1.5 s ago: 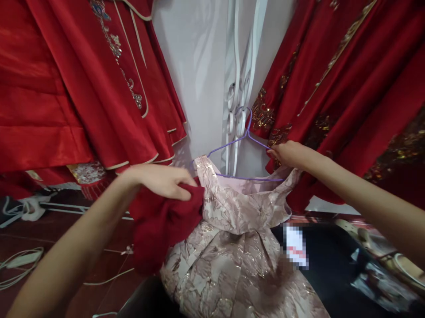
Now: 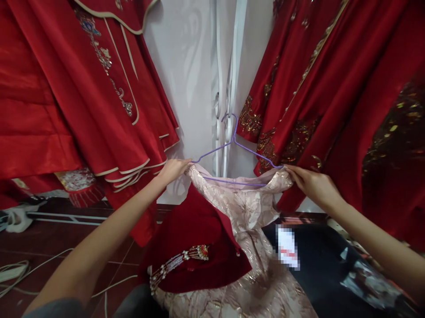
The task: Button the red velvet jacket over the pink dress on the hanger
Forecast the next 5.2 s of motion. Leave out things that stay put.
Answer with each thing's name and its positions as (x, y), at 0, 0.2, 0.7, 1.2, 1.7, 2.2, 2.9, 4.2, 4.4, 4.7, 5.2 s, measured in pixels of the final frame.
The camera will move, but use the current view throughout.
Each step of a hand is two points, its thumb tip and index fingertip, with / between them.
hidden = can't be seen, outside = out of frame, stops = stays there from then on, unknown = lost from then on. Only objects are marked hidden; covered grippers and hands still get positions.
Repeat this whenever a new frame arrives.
red velvet jacket: (194, 241) (194, 241) (194, 241) (194, 241) (194, 241) (194, 241) (194, 241) (194, 241) (194, 241) (194, 241) (193, 253)
pink brocade dress: (249, 247) (247, 248) (250, 254) (253, 253) (252, 261) (253, 263) (252, 260) (248, 261) stops
right hand: (289, 173)/(285, 167) (298, 178)/(295, 173) (291, 203)/(295, 204) (294, 182)/(292, 184) (329, 190)/(330, 192) (307, 176)/(310, 177) (267, 167)/(267, 170) (271, 162)/(275, 171) (269, 163)/(274, 172) (265, 170)/(261, 163) (267, 169)/(262, 163)

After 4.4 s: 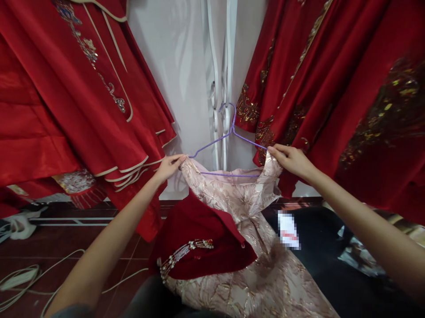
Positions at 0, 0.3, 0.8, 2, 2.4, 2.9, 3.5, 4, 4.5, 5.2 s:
red velvet jacket: (201, 238) (201, 238) (201, 240) (195, 174) (192, 173) (209, 159) (218, 155) (224, 156) (231, 156) (224, 156)
pink brocade dress: (254, 246) (254, 244) (253, 245) (237, 240) (235, 239) (233, 234) (233, 234) (233, 234) (233, 234) (237, 234)
left hand: (188, 157)/(189, 157) (197, 154)/(196, 153) (199, 185)/(186, 190) (218, 137)/(217, 142) (221, 140)/(222, 144) (222, 144)/(223, 146) (219, 139)/(217, 140) (223, 135)/(220, 145) (219, 135)/(219, 144) (274, 162)/(272, 155)
right hand: (269, 150)/(274, 160) (265, 158)/(260, 151) (267, 156)/(261, 151) (248, 141)/(241, 156) (238, 131)/(224, 149) (235, 142)/(236, 142) (246, 142)/(252, 133) (276, 137)/(271, 130) (287, 141)/(286, 139) (273, 147)/(274, 148)

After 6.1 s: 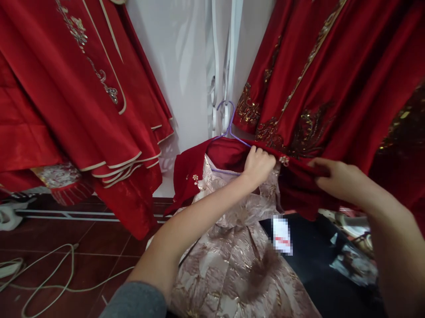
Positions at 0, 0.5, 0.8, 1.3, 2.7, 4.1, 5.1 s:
red velvet jacket: (232, 157) (226, 157) (226, 160) (229, 162) (226, 161) (226, 173) (227, 174)
pink brocade dress: (236, 240) (226, 242) (224, 243) (227, 250) (218, 251) stops
left hand: (268, 161)/(267, 163) (244, 177)/(247, 168) (261, 194)/(261, 179) (288, 230)/(282, 232) (198, 177)/(198, 177) (220, 176)/(220, 172) (223, 177)/(226, 176)

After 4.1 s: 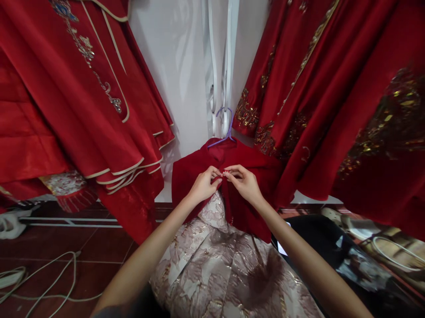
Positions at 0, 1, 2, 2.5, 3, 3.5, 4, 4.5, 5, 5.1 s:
red velvet jacket: (227, 177) (228, 178) (227, 183) (226, 185) (224, 185) (224, 186) (224, 185) stops
left hand: (221, 180)/(221, 176) (224, 181)/(227, 180) (224, 196)/(229, 195) (221, 202)/(215, 197) (199, 195)/(200, 192) (196, 203)/(194, 195) (197, 206)/(196, 192) (197, 197)/(198, 191) (198, 193)/(198, 187) (199, 192)/(198, 187)
right hand: (227, 175)/(225, 171) (228, 178)/(230, 173) (243, 199)/(246, 205) (232, 203)/(236, 199) (225, 212)/(228, 199) (225, 209)/(224, 206) (224, 210)/(222, 208) (222, 208)/(219, 205) (203, 189)/(199, 187) (203, 190)/(199, 188)

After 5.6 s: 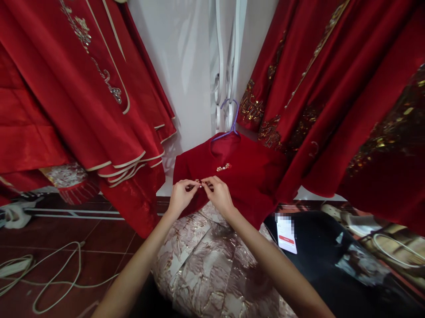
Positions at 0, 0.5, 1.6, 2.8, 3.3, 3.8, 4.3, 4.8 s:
left hand: (199, 186)/(201, 185) (192, 195)/(192, 193) (194, 211)/(196, 207) (211, 213)/(212, 209) (210, 212)/(212, 209) (209, 213)/(211, 211) (205, 206)/(207, 205) (211, 212)/(209, 211)
right hand: (205, 184)/(201, 182) (222, 198)/(218, 194) (222, 217)/(224, 210) (217, 209)/(216, 207) (216, 209)/(215, 207) (215, 211)/(213, 208) (234, 200)/(230, 198) (223, 214)/(219, 207)

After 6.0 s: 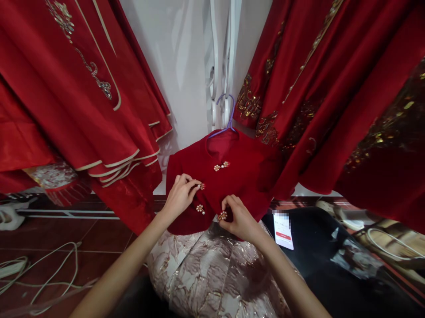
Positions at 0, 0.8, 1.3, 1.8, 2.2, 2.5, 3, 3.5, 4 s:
red velvet jacket: (220, 181) (223, 183) (225, 184) (225, 186) (224, 186) (223, 185) (223, 158) (204, 166) hidden
pink brocade dress: (216, 255) (216, 255) (216, 255) (216, 255) (216, 255) (216, 255) (216, 255) (225, 242) (230, 247)
left hand: (199, 187)/(202, 184) (219, 169)/(221, 166) (225, 166)/(223, 163) (225, 167)/(223, 167) (225, 165)/(225, 167) (209, 165)/(214, 151) (176, 149)/(179, 144) (163, 147)/(158, 143) unknown
right hand: (225, 218)/(224, 211) (236, 227)/(233, 218) (256, 239)/(247, 221) (246, 235)/(241, 218) (242, 236)/(237, 220) (228, 185)/(226, 170) (248, 160)/(268, 144) (253, 163)/(262, 161) (262, 149)/(262, 153)

